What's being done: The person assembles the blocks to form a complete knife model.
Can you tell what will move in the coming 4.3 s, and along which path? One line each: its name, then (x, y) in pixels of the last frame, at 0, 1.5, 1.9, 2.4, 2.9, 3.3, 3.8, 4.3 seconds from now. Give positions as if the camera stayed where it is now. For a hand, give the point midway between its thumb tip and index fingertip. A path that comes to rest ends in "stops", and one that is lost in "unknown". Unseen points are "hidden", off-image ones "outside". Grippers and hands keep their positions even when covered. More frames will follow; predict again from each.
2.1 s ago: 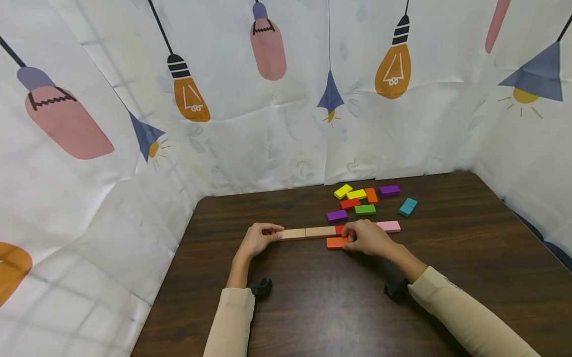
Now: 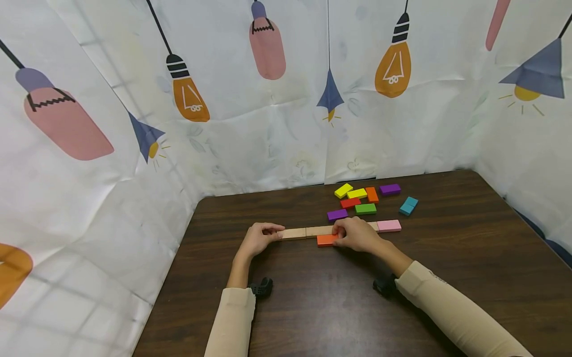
green block: (366, 208) (366, 208) (366, 208) (365, 209) (367, 209) (370, 205) (368, 218) (362, 237)
right hand: (327, 242) (362, 208) (367, 207) (366, 209) (368, 209) (371, 207) (370, 221) (363, 239)

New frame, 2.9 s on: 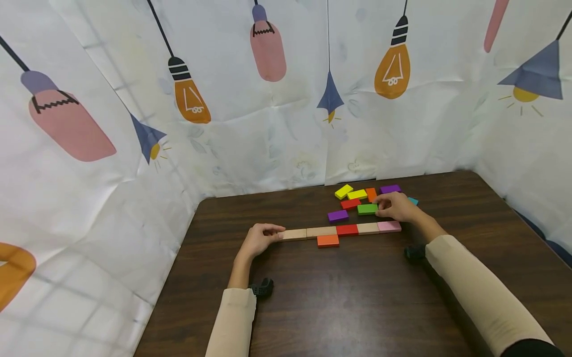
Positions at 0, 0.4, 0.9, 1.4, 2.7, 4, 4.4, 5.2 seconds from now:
green block: (367, 209) (370, 205) (368, 219) (362, 238) (354, 239) (349, 239) stops
right hand: (368, 210) (371, 208) (370, 222) (363, 239) (354, 241) (349, 241) (349, 241) (371, 208)

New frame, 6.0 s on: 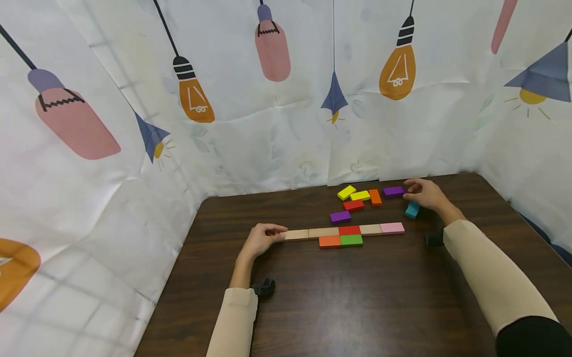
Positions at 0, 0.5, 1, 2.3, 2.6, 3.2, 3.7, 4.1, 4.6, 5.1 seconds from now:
purple block: (393, 191) (393, 191) (394, 194) (389, 216) (384, 225) (378, 237) (377, 240) stops
right hand: (398, 190) (396, 189) (395, 193) (389, 220) (385, 227) (378, 238) (378, 242) stops

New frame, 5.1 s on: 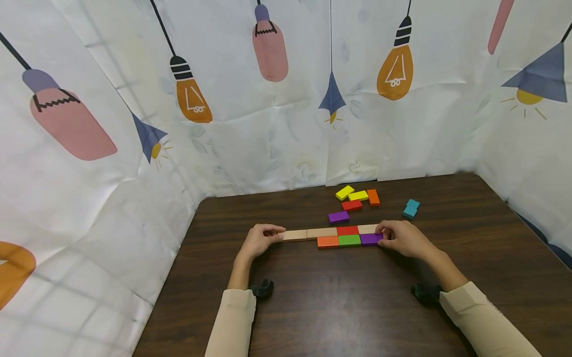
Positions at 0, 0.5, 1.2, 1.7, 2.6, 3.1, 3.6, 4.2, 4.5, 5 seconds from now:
purple block: (338, 217) (338, 217) (338, 217) (338, 217) (338, 217) (338, 217) (339, 217) (341, 215) (342, 214) (345, 230)
right hand: (372, 241) (371, 241) (372, 238) (368, 229) (341, 215) (338, 217) (337, 220) (339, 218) (341, 219) (345, 234)

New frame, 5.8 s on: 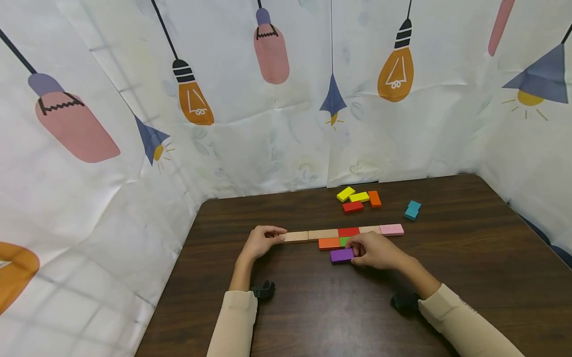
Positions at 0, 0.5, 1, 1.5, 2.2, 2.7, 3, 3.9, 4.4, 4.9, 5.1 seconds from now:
right hand: (342, 259) (340, 260) (338, 259) (334, 258) (330, 257) (330, 256) (331, 256) (339, 237) (366, 204) (367, 200) (367, 199)

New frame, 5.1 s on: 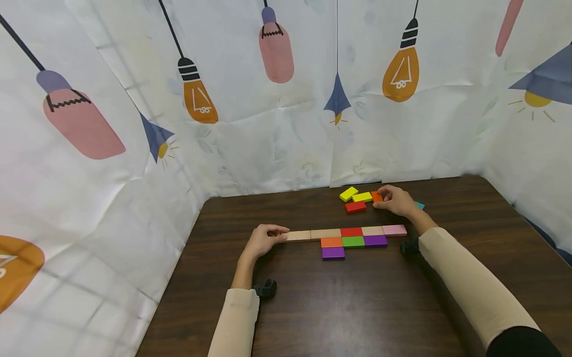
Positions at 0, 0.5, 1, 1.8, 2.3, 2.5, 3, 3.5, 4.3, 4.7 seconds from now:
orange block: (377, 198) (379, 202) (382, 206) (378, 205) (376, 223) (373, 230) (366, 243) (362, 252) stops
right hand: (370, 199) (378, 203) (381, 207) (377, 209) (376, 228) (373, 234) (365, 247) (361, 255) stops

